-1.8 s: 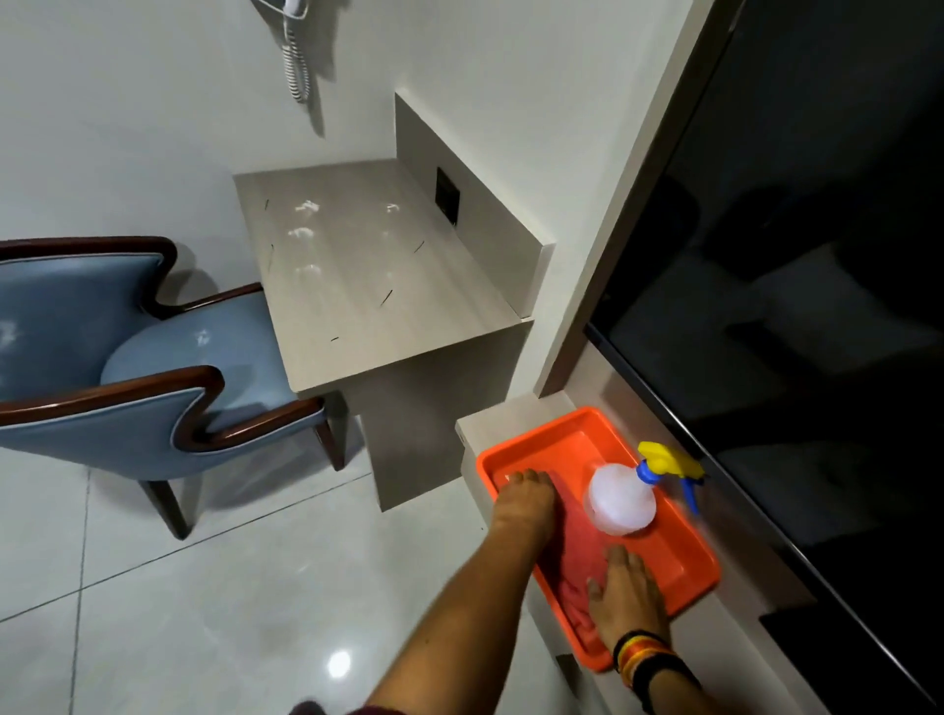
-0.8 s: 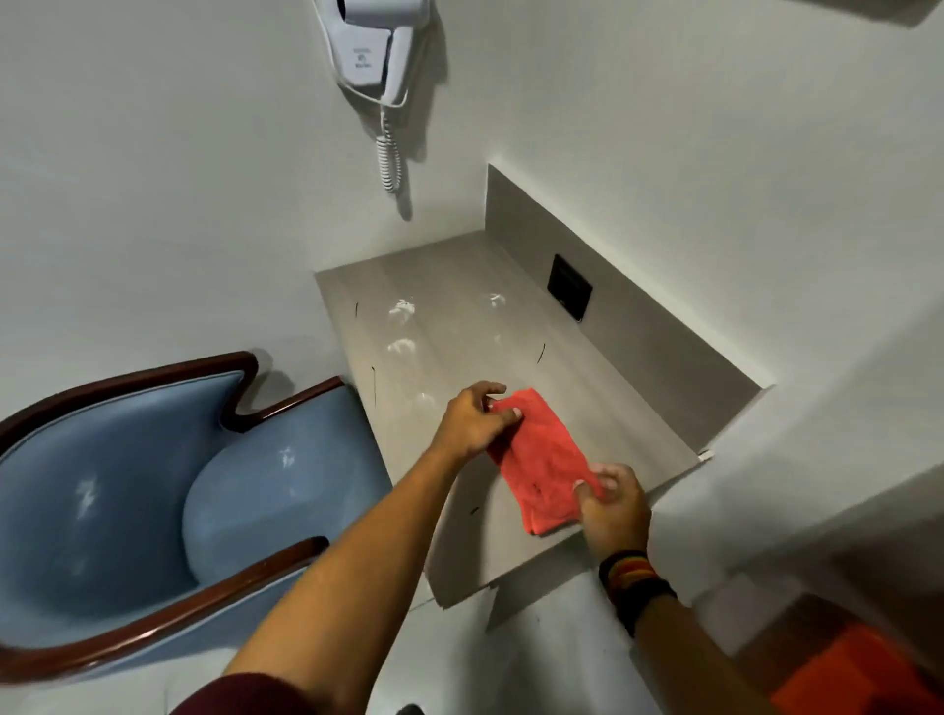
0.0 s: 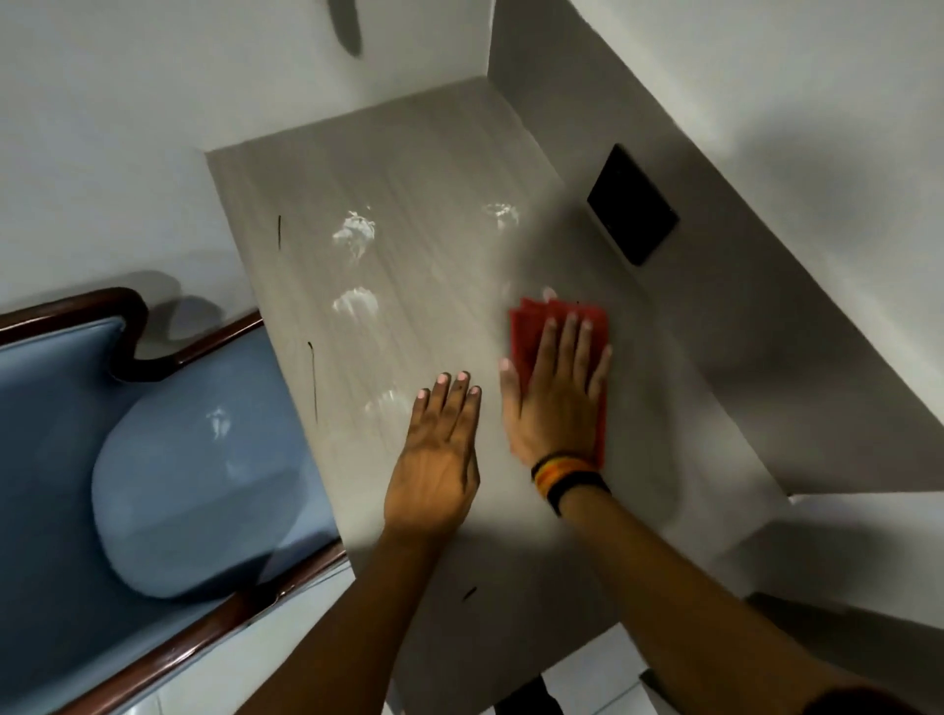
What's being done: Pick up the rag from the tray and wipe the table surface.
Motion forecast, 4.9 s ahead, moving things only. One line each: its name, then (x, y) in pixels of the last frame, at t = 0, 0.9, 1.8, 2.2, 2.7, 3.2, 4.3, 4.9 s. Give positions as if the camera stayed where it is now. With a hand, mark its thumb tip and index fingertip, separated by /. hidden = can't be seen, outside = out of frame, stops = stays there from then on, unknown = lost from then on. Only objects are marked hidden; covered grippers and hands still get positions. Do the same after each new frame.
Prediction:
red rag: (561, 376) (558, 363) (570, 394) (566, 392) (541, 314) (536, 257) (337, 241) (295, 260)
left hand: (462, 442)/(468, 387) (464, 443)/(472, 386) (467, 439)/(472, 383) (467, 442)/(472, 387) (469, 438)/(472, 380) (458, 443)/(470, 392) (346, 222)/(324, 195) (309, 245)/(283, 218)
right hand: (508, 363)/(556, 327) (527, 340)/(564, 303) (541, 362)/(570, 325) (535, 363)/(561, 326) (512, 293)/(525, 254) (509, 240)/(529, 204) (498, 238)/(509, 218) (394, 202)/(418, 176)

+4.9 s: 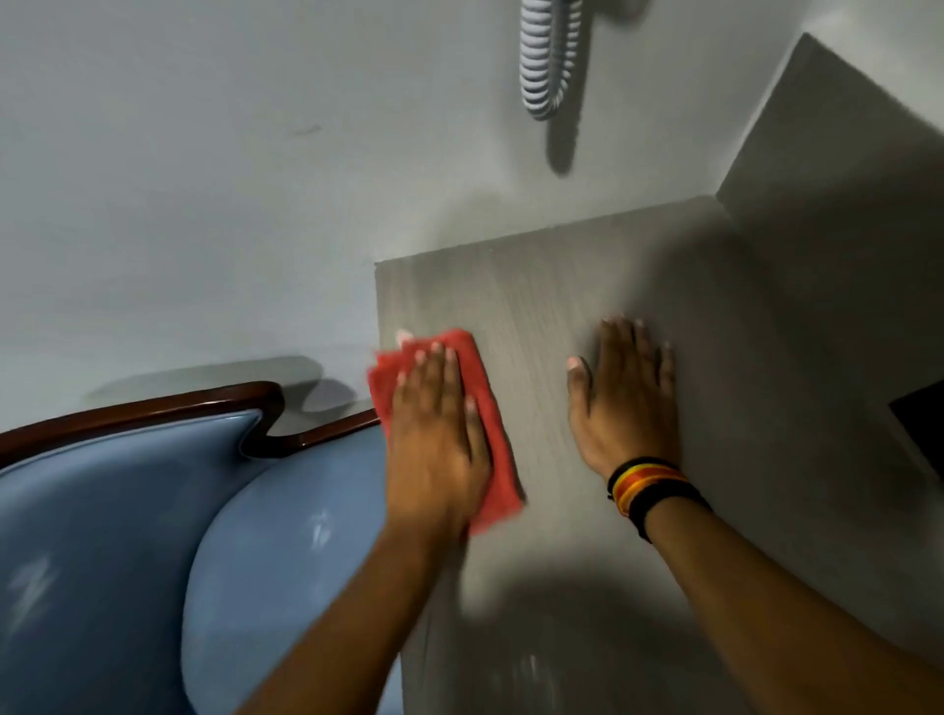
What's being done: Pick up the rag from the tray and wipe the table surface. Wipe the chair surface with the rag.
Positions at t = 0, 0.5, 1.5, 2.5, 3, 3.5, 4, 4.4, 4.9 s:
red rag: (445, 432) (437, 487) (442, 401) outside outside outside outside outside (287, 628)
left hand: (465, 403)/(442, 358) (466, 455)/(444, 397) (469, 386)/(440, 342) outside outside outside outside outside (235, 624)/(270, 583)
right hand: (581, 360)/(614, 323) (579, 362)/(615, 327) (574, 373)/(605, 337) outside/(758, 676) outside/(764, 694) outside/(761, 690) outside outside/(278, 680) (310, 711)/(298, 695)

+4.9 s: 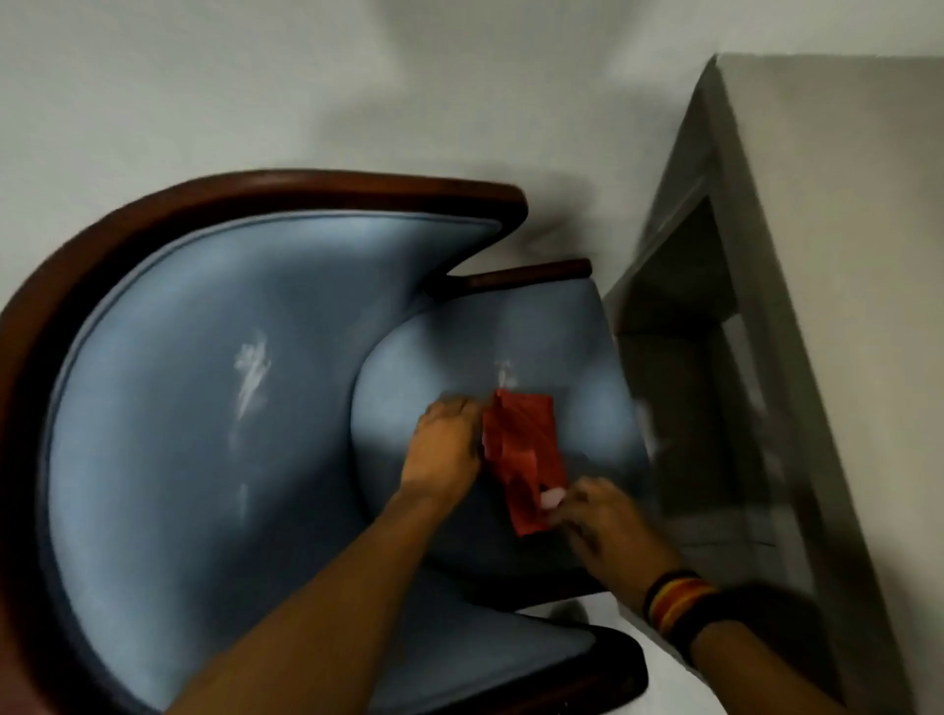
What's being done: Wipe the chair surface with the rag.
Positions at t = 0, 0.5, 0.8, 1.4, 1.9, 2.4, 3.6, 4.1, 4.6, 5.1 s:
red rag: (524, 457) (533, 431) (475, 403) (572, 321) (590, 384) (506, 442) (394, 484) (385, 598) (311, 598) (294, 445)
left hand: (461, 447)/(484, 414) (431, 403)/(429, 369) (431, 405)/(426, 370) (432, 404)/(427, 368) (430, 406)/(423, 369) (417, 407)/(414, 370) (420, 487)/(374, 453) (239, 491)/(233, 425) (120, 448)/(93, 362) (126, 446)/(87, 360)
right hand: (570, 534)/(549, 519) (512, 437)/(537, 386) (452, 420)/(456, 366) (570, 311)/(581, 283) (578, 380)/(602, 346) (505, 470)/(488, 412) (432, 524)/(436, 486) (404, 651)/(410, 634) (299, 632)/(274, 572) (278, 446)/(309, 407)

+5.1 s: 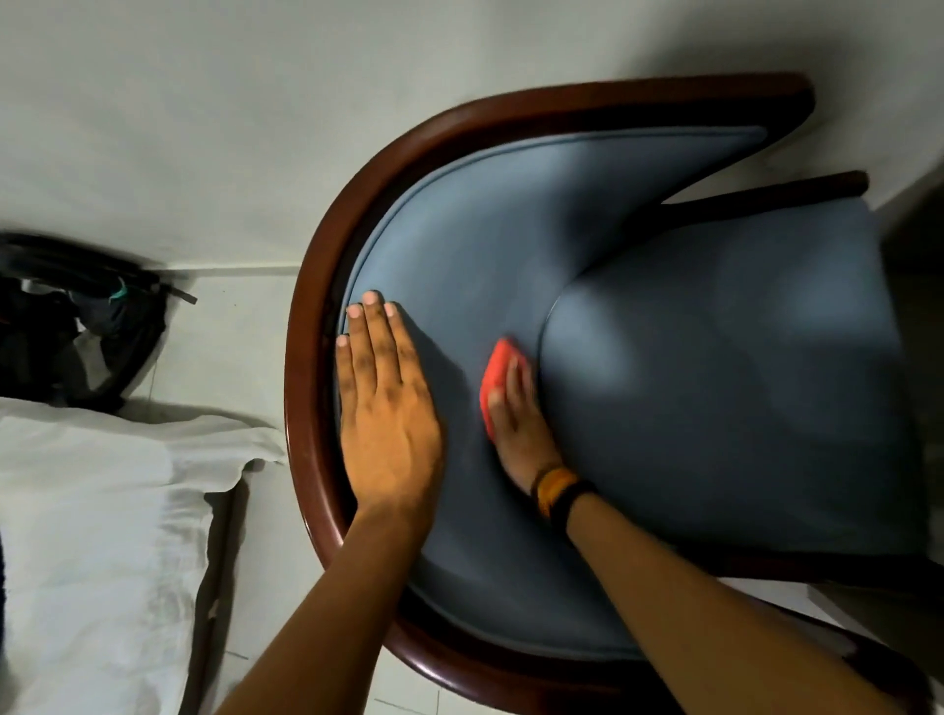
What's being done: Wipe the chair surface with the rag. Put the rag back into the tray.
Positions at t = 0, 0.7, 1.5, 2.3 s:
red rag: (504, 386) (491, 275) (809, 597) hidden
left hand: (395, 378)/(370, 304) (404, 387)/(374, 308) (790, 449)/(726, 452) unknown
right hand: (494, 386)/(514, 351) (466, 282)/(493, 233) (878, 441)/(700, 471) unknown

